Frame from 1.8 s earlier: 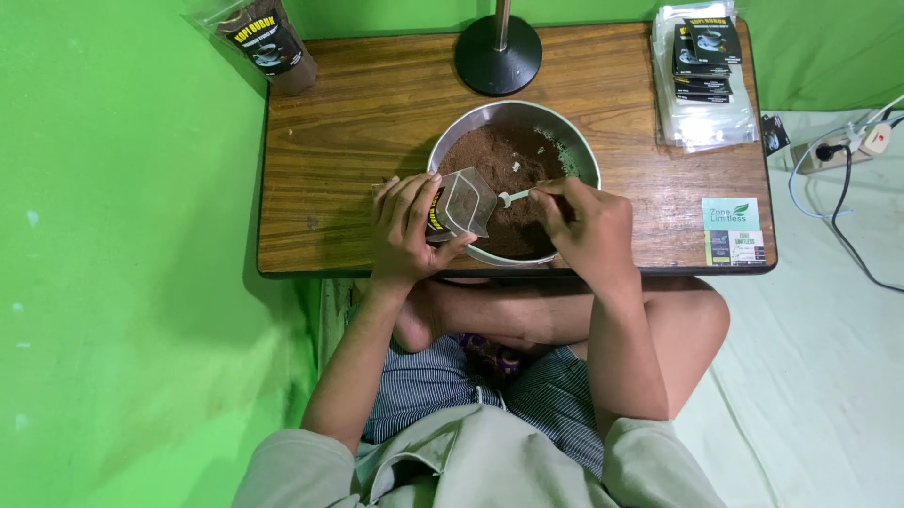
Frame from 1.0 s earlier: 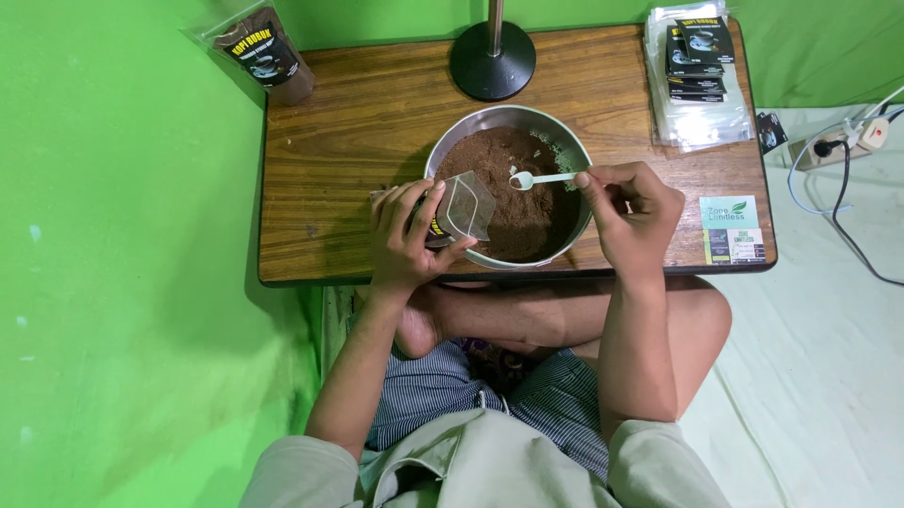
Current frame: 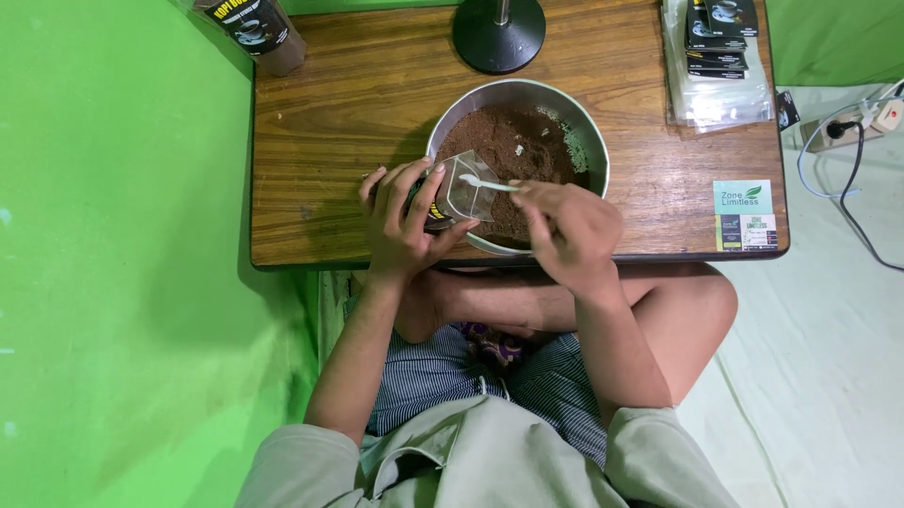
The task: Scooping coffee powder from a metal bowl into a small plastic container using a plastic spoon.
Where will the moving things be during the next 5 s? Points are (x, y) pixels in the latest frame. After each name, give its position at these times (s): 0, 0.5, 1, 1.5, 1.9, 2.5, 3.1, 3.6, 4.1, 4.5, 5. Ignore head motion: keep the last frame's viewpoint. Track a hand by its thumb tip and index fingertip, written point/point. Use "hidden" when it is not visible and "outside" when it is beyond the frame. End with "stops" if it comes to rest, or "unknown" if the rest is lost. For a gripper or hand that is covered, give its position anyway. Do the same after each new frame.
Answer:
small white plastic spoon: (490, 185) (549, 162) (537, 168) (553, 160) (489, 189) (515, 191) (555, 164) (481, 186) (518, 190) (529, 183) (553, 163)
right hand: (532, 190)/(527, 196) (582, 160)/(581, 162) (566, 164)/(567, 163) (600, 156)/(610, 153) (533, 191)/(526, 195) (541, 188)/(537, 183) (595, 156)/(607, 149) (527, 197)/(518, 206) (546, 182)/(544, 184) (554, 183)/(558, 176) (592, 163)/(607, 155)

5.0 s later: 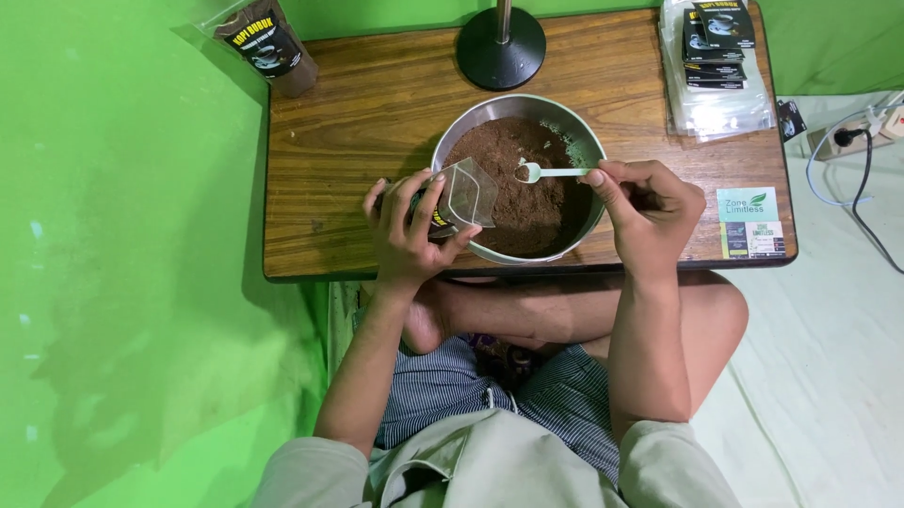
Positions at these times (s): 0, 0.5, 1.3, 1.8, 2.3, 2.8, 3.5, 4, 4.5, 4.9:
clear plastic coffee pouch with black label: (453, 199) (454, 199) (456, 197) (394, 208) (380, 195) (369, 206) (381, 205) (385, 204) (385, 206) (392, 211)
small white plastic spoon: (554, 172) (533, 180) (509, 210) (513, 214) (517, 213) (513, 215) (514, 213) (517, 211) (539, 183) (548, 127)
left hand: (480, 231)/(447, 177) (482, 232)/(447, 176) (481, 230)/(450, 175) (425, 237)/(393, 179) (395, 213)/(366, 172) (419, 206)/(340, 184) (429, 205)/(363, 177) (429, 204)/(366, 177) (430, 207)/(368, 180) (434, 212)/(370, 185)
right hand: (591, 171)/(606, 164) (572, 182)/(586, 174) (552, 204)/(533, 219) (531, 206)/(523, 194) (536, 204)/(533, 190) (525, 214)/(527, 208) (530, 215)/(532, 217) (555, 205)/(580, 221) (564, 196)/(566, 195) (575, 152)/(573, 152)

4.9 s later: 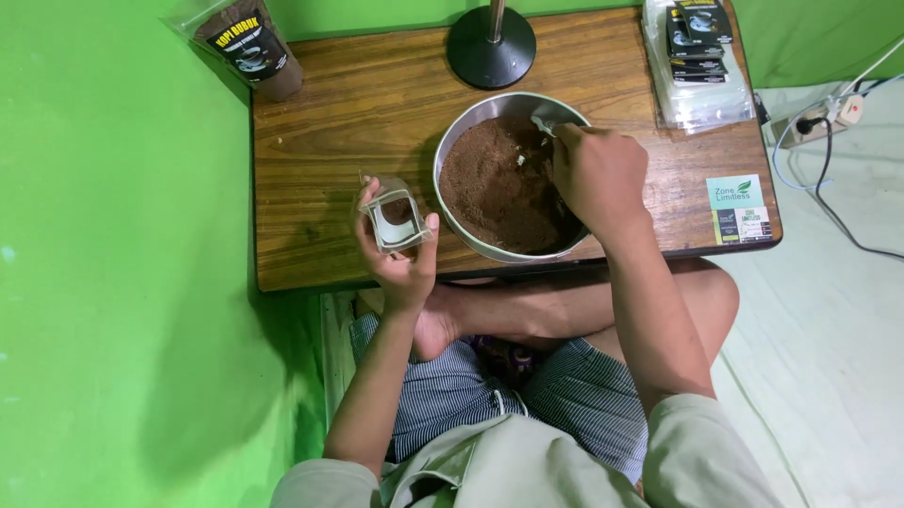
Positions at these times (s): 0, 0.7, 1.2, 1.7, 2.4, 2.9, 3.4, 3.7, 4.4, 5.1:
small white plastic spoon: (544, 126) (490, 163) (528, 129) (493, 161) (515, 138) (514, 190) (485, 134) (481, 144) (505, 161) (477, 150)
right hand: (572, 149)/(569, 149) (523, 186)/(526, 186) (560, 149)/(558, 147) (521, 181)/(533, 178) (547, 161)/(550, 164) (558, 190)/(546, 193) (528, 129)/(502, 112) (518, 129)/(492, 130) (542, 152)/(527, 148) (506, 143)/(479, 144)

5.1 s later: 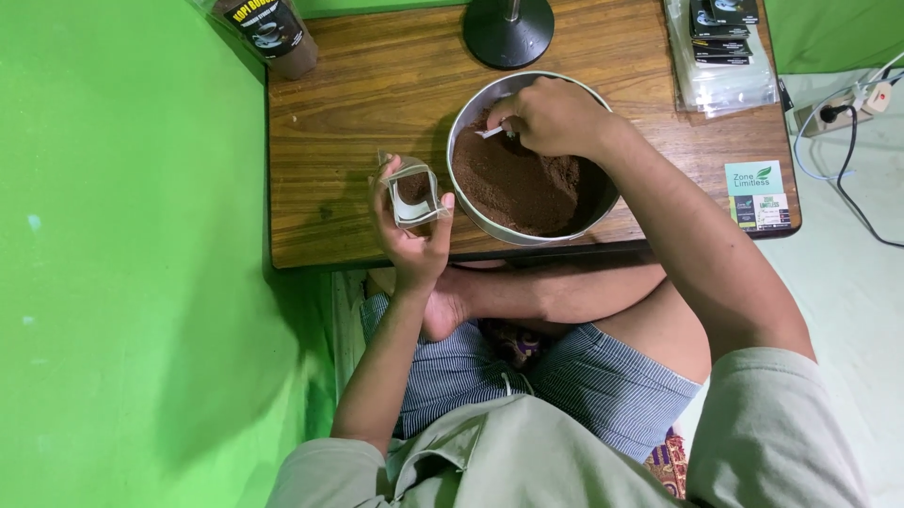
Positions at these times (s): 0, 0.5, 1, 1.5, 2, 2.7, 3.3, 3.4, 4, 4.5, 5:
clear plastic coffee pouch with black label: (412, 190) (420, 185) (418, 186) (418, 187) (418, 188) (420, 182) (415, 195) (421, 198) (459, 171) (474, 175) (474, 176)
small white plastic spoon: (492, 131) (497, 144) (525, 135) (526, 152) (519, 117) (493, 154) (559, 157) (560, 167) (546, 174) (569, 145) (501, 171)
left hand: (450, 197)/(397, 165) (455, 189)/(393, 168) (456, 190)/(394, 168) (456, 190)/(396, 170) (457, 191)/(396, 169) (458, 190)/(396, 166) (445, 194)/(398, 169) (438, 201)/(399, 171) (500, 197)/(439, 134) (508, 215)/(453, 145) (514, 210)/(463, 144)
right hand: (522, 125)/(493, 125) (515, 140)/(492, 145) (590, 134)/(536, 127) (550, 150)/(523, 150) (564, 120)/(532, 109) (528, 150)/(490, 155) (599, 151)/(584, 144) (602, 160)/(586, 155) (560, 170)/(558, 164) (603, 130)/(599, 124) (554, 181)/(531, 183)

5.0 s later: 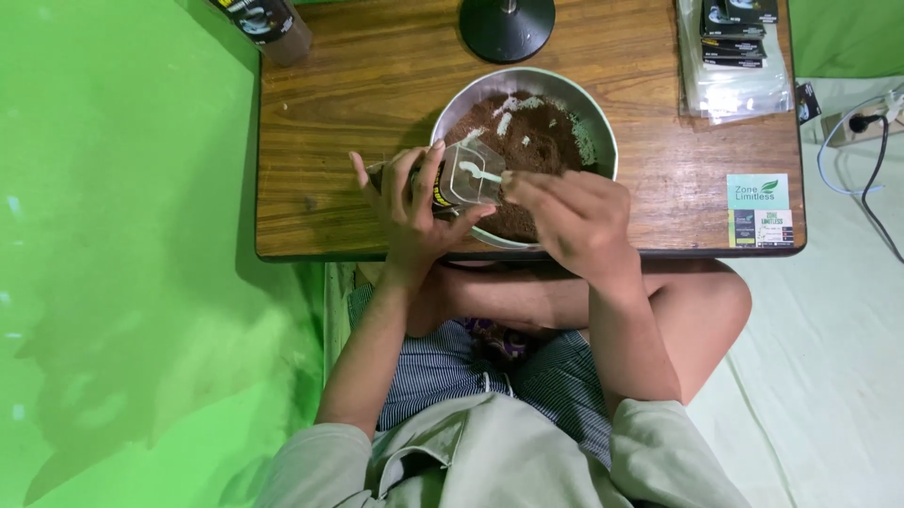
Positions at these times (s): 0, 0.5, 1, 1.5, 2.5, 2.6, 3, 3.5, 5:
small white plastic spoon: (482, 174) (584, 152) (533, 187) (562, 162) (528, 191) (555, 176) (562, 163) (525, 176) (501, 176)
right hand: (536, 187)/(511, 188) (623, 152)/(630, 149) (563, 185)/(558, 180) (602, 150)/(609, 151) (557, 180)/(554, 184) (586, 169)/(583, 168) (608, 152)/(619, 148) (561, 186)/(568, 188) (541, 174)/(544, 181)

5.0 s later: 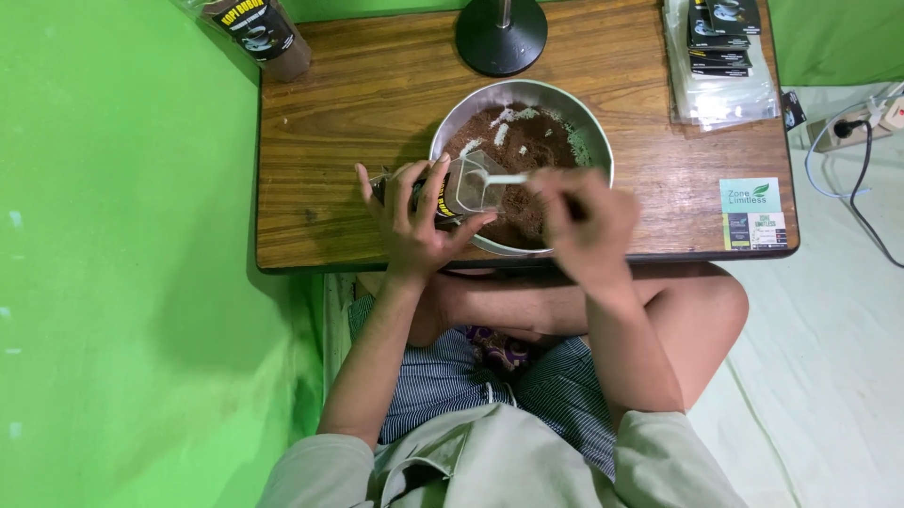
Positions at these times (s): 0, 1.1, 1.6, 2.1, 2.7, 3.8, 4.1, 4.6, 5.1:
small white plastic spoon: (500, 179) (573, 165) (506, 184) (533, 186) (559, 160) (557, 172) (566, 157) (528, 171) (536, 176)
left hand: (496, 220)/(451, 158) (491, 214)/(447, 155) (492, 215)/(447, 157) (489, 205)/(440, 159) (478, 201)/(435, 158) (482, 198)/(439, 153) (484, 198)/(438, 155) (479, 200)/(436, 157) (487, 197)/(437, 153)
right hand: (539, 176)/(542, 183) (611, 151)/(618, 153) (553, 189)/(547, 200) (569, 175)/(557, 173) (605, 148)/(615, 148) (590, 153)/(592, 155) (606, 141)/(614, 143) (571, 172)/(572, 176) (566, 170)/(563, 166)

